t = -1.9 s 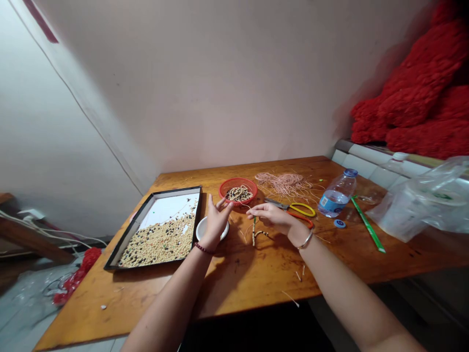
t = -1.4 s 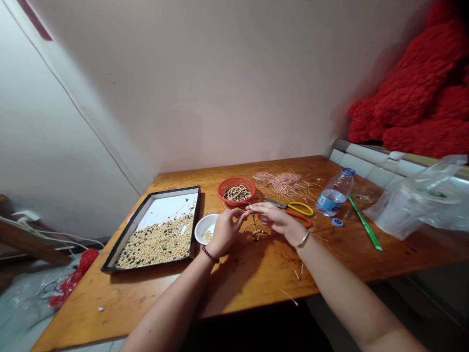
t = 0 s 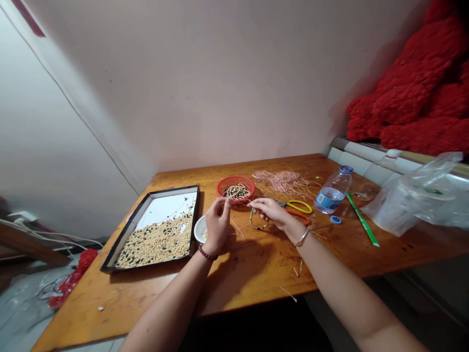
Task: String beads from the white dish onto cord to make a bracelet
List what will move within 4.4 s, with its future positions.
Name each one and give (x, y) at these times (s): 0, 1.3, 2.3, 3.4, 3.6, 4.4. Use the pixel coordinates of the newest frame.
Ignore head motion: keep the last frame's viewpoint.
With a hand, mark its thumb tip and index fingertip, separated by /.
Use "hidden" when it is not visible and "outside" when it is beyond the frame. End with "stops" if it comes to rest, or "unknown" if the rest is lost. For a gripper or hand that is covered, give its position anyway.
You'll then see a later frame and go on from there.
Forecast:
left hand: (231, 200)/(233, 204) (248, 212)/(247, 208) (250, 215)/(244, 213) (247, 214)/(247, 211) stops

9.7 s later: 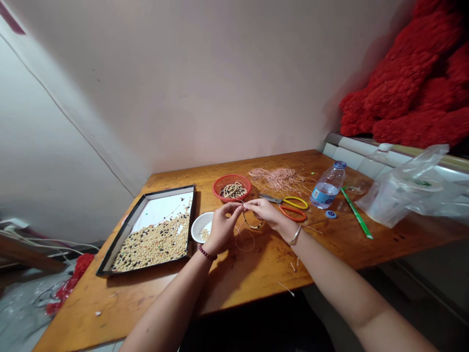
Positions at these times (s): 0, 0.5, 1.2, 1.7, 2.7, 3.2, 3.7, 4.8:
left hand: (244, 208)/(245, 208) (248, 213)/(240, 209) (245, 212)/(238, 209) (247, 215)/(246, 208) (240, 215)/(242, 215) (241, 211)/(242, 207) (231, 203)/(233, 201) outside/(212, 336)

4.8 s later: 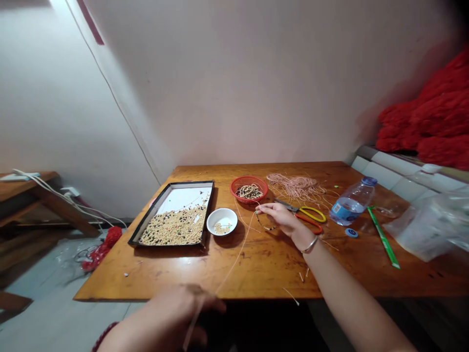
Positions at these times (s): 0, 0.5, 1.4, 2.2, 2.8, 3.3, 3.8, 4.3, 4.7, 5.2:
beaded bracelet on pink cord: (265, 221) (262, 222) (255, 221) (261, 218) (255, 221) (255, 221) (248, 219) (257, 221) (256, 230) (255, 233)
left hand: (202, 333)/(218, 311) (258, 218)/(254, 214) (249, 209)/(249, 215) (248, 209)/(250, 213) (248, 209)/(247, 217) (247, 207)/(250, 212) (245, 206)/(245, 210) (250, 208)/(253, 214) (253, 214)/(251, 217) (250, 214)/(251, 217)
right hand: (258, 207)/(256, 211) (254, 209)/(251, 213) (254, 209)/(253, 210) (257, 204)/(256, 205) (257, 208)/(256, 209) (261, 204)/(259, 205) (260, 205)/(258, 206) (258, 207)/(256, 205) (251, 218)/(249, 220) (251, 222)/(246, 222)

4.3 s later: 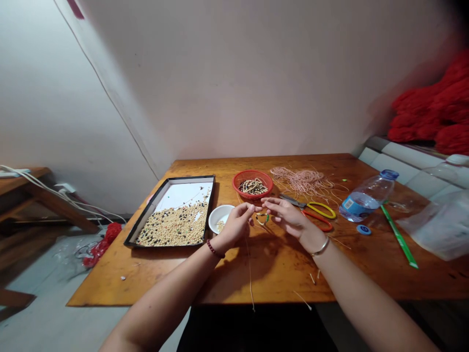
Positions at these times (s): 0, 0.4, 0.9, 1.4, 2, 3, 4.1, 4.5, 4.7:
beaded bracelet on pink cord: (263, 220) (262, 229) (261, 232) (261, 232) (261, 226) stops
left hand: (256, 205)/(259, 212) (260, 212)/(257, 215) (256, 212)/(256, 214) (252, 208)/(251, 206) (257, 213)/(256, 213) (262, 217)/(259, 215) (259, 214)/(255, 217) (262, 216)/(259, 213) (261, 215)/(260, 214)
right hand: (265, 204)/(262, 202) (256, 216)/(254, 218) (256, 221)/(251, 220) (256, 215)/(255, 220) (258, 211)/(256, 214) (258, 210)/(252, 211) (260, 206)/(254, 208) stops

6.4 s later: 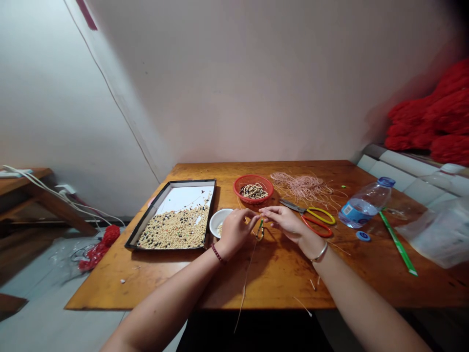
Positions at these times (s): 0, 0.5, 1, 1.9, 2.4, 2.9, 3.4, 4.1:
left hand: (259, 218)/(257, 220) (259, 218)/(261, 218) (262, 220)/(261, 220) (262, 219)/(261, 222) (258, 218)/(256, 223) (259, 218)/(255, 219) (257, 217)/(258, 216) (248, 208)/(249, 217)
right hand: (262, 213)/(259, 212) (262, 213)/(259, 213) (260, 214)/(257, 215) (262, 213)/(258, 213) (261, 213)/(257, 213) (262, 211)/(258, 211) (264, 208)/(261, 208) (266, 203)/(266, 207)

